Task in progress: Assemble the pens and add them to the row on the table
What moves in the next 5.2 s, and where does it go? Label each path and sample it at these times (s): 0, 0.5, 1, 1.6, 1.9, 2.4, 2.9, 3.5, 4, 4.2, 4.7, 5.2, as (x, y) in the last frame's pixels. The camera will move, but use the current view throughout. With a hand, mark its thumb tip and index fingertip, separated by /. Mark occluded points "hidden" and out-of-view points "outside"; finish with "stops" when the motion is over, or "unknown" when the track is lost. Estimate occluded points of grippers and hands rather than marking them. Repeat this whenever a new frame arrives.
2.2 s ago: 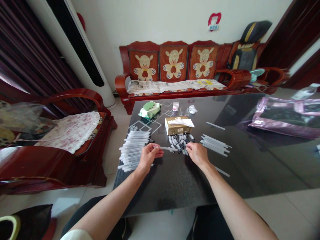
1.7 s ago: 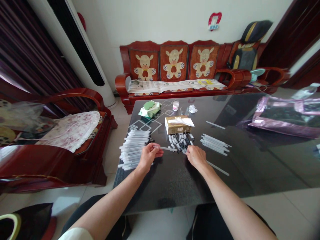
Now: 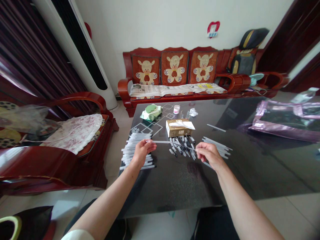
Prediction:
translucent pen barrel: (160, 142) (160, 142) (159, 141) (165, 146) (169, 149) (166, 149) (163, 148) (164, 147) stops
thin pen ink refill: (191, 149) (191, 148) (191, 149) (182, 151) (179, 152) hidden hidden hidden hidden hidden hidden hidden
left hand: (152, 141)/(152, 142) (153, 141)/(152, 142) (152, 140)/(152, 143) (160, 145)/(159, 147) (162, 146)/(163, 148) (158, 147)/(159, 147) (155, 147)/(156, 146) (156, 146)/(156, 146) (156, 147)/(157, 147) (157, 147)/(157, 147) stops
right hand: (196, 150)/(197, 152) (197, 149)/(197, 151) (196, 150)/(196, 152) (189, 151)/(190, 154) (184, 152)/(185, 154) (190, 145)/(187, 149) (179, 153)/(179, 154) (180, 152)/(181, 152) (180, 149)/(178, 149) (179, 150)/(178, 149) stops

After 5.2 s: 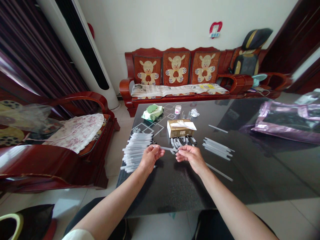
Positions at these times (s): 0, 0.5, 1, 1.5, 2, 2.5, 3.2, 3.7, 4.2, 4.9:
translucent pen barrel: (167, 149) (168, 149) (168, 149) (169, 150) (168, 149) (169, 150) (168, 150) (168, 150) (167, 154) (181, 143)
left hand: (160, 146)/(159, 147) (161, 146)/(160, 147) (161, 147)/(160, 148) (161, 147)/(160, 148) (161, 146)/(159, 148) (162, 147)/(160, 148) (162, 147)/(160, 149) (161, 146)/(160, 147) (162, 147)/(161, 149) (171, 162)/(179, 152)
right hand: (179, 151)/(179, 150) (180, 148)/(179, 152) (180, 148)/(179, 153) (180, 148)/(179, 153) (181, 148)/(179, 152) (179, 149)/(179, 152) (179, 149)/(179, 152) (180, 149)/(180, 153) (183, 149)/(183, 152) (185, 148)/(185, 153)

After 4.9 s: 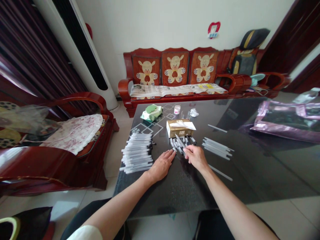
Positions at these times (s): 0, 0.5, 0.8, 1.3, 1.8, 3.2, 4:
translucent pen barrel: (180, 143) (179, 145) (178, 145) (172, 149) (170, 152) (168, 152) (166, 154)
left hand: (170, 163)/(178, 152) (168, 159)/(172, 159) (168, 159)/(169, 162) (161, 146)/(162, 145) (162, 147)/(164, 147) (160, 145)/(161, 145) (161, 148)/(163, 147)
right hand: (185, 149)/(184, 154) (183, 150)/(182, 154) (182, 151)/(181, 155) (181, 155)/(178, 155) (179, 157)/(177, 158) (177, 155)/(176, 162) (172, 159)/(174, 162)

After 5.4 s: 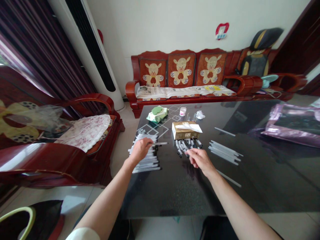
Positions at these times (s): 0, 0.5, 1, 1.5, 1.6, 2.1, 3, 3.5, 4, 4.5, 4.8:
translucent pen barrel: (158, 144) (147, 139) hidden hidden hidden hidden hidden hidden hidden hidden hidden
translucent pen barrel: hidden hidden hidden hidden hidden hidden (176, 159) (181, 165) (172, 152) (166, 147) (169, 151)
left hand: (152, 145)/(155, 145) (141, 142)/(146, 141) (153, 147)/(156, 141) (156, 146)/(157, 138) (162, 148)/(164, 139) (174, 162)/(180, 153) (177, 155)/(178, 160) (179, 169)/(182, 165) (174, 154)/(174, 151) (169, 149)/(168, 148) (172, 152)/(170, 152)
right hand: (188, 151)/(185, 155) (192, 148)/(189, 152) (195, 148)/(192, 151) (215, 143)/(213, 144) (224, 144)/(223, 144) (227, 157)/(224, 157) (188, 152)/(186, 153) (206, 146)/(200, 145) (194, 149)/(191, 147) (192, 150)/(190, 149) (207, 153)/(205, 154)

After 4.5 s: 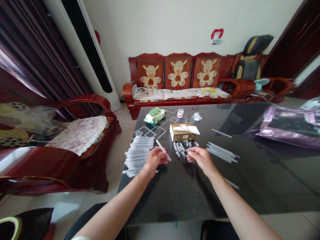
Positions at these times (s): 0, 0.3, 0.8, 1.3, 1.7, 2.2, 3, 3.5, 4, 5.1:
translucent pen barrel: (163, 150) (167, 154) (168, 155) (168, 154) (163, 150) (159, 148) (167, 155) (169, 157) (166, 153) (166, 152)
thin pen ink refill: hidden hidden hidden (198, 158) (197, 162) (192, 169) (182, 166) hidden hidden hidden
left hand: (167, 152)/(165, 151) (170, 155)/(168, 154) (171, 156)/(169, 155) (171, 156)/(169, 154) (167, 152)/(165, 150) (162, 149)/(160, 147) (171, 158)/(170, 155) (173, 160)/(171, 158) (169, 154)/(169, 154) (169, 153)/(168, 152)
right hand: (190, 152)/(187, 152) (204, 155)/(202, 156) (198, 156)/(199, 159) (201, 156)/(201, 158) (195, 160)/(196, 163) (191, 169)/(192, 170) (184, 167)/(185, 168) (181, 163)/(179, 162) (207, 153)/(207, 155) (180, 162)/(181, 159)

